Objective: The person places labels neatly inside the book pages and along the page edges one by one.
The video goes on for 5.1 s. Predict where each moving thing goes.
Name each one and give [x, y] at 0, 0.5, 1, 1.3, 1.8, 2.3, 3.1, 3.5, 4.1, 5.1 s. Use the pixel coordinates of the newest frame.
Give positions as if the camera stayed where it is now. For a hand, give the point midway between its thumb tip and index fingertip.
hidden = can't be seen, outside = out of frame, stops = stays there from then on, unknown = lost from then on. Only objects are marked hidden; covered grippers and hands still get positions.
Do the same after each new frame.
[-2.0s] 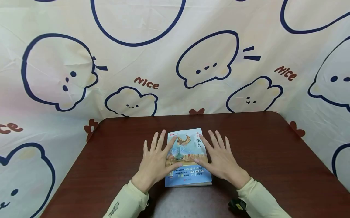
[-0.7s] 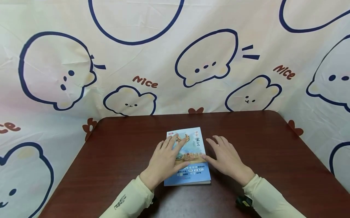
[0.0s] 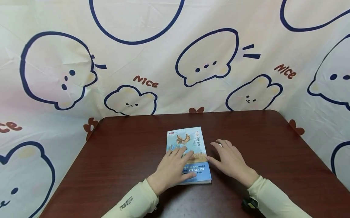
illustrated paperback book with blue cover: [187, 155] [187, 155] [187, 156] [187, 156] [187, 156] [187, 156] [187, 155] [187, 155] [187, 155] [179, 155]
left hand: [191, 164] [191, 173] [190, 177] [190, 177] [189, 177] [188, 177] [188, 164] [186, 161] [182, 159] [163, 154]
right hand: [206, 151] [207, 153] [207, 153] [207, 153] [207, 154] [208, 154] [205, 164] [205, 168] stops

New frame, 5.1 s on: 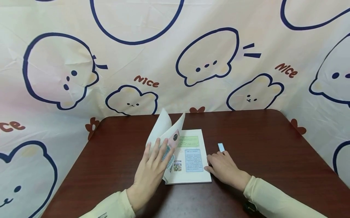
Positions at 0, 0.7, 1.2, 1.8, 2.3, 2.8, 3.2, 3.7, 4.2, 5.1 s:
illustrated paperback book with blue cover: [179, 154] [172, 154] [171, 155] stops
left hand: [163, 153] [159, 166] [163, 166] [165, 161] [168, 155] [169, 152] [168, 154] [170, 158] [169, 160] unknown

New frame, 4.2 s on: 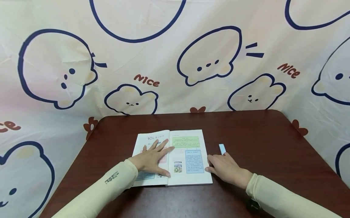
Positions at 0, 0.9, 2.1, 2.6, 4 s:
right hand: [205, 169] [205, 169] [218, 149] [221, 148] [219, 152]

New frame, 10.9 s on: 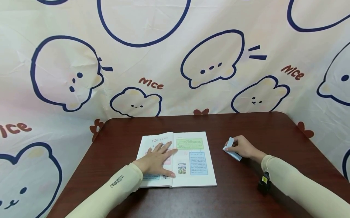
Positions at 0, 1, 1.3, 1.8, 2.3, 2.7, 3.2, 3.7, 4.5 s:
narrow light blue sticky label pad: [234, 154] [231, 159] [231, 158] [232, 157] [232, 158] [233, 158] [232, 158] [230, 159] [226, 158]

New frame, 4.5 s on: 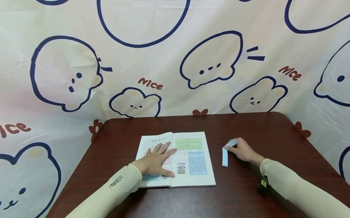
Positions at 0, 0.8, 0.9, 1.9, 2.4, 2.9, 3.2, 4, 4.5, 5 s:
single light blue sticky label: [231, 142] [229, 143] [229, 143] [231, 139] [232, 138] [232, 138] [232, 139] [227, 143] [225, 144] [223, 148]
right hand: [222, 148] [222, 149] [222, 148] [224, 144] [223, 142] [222, 141] [222, 140] [221, 142] [221, 144] [220, 148]

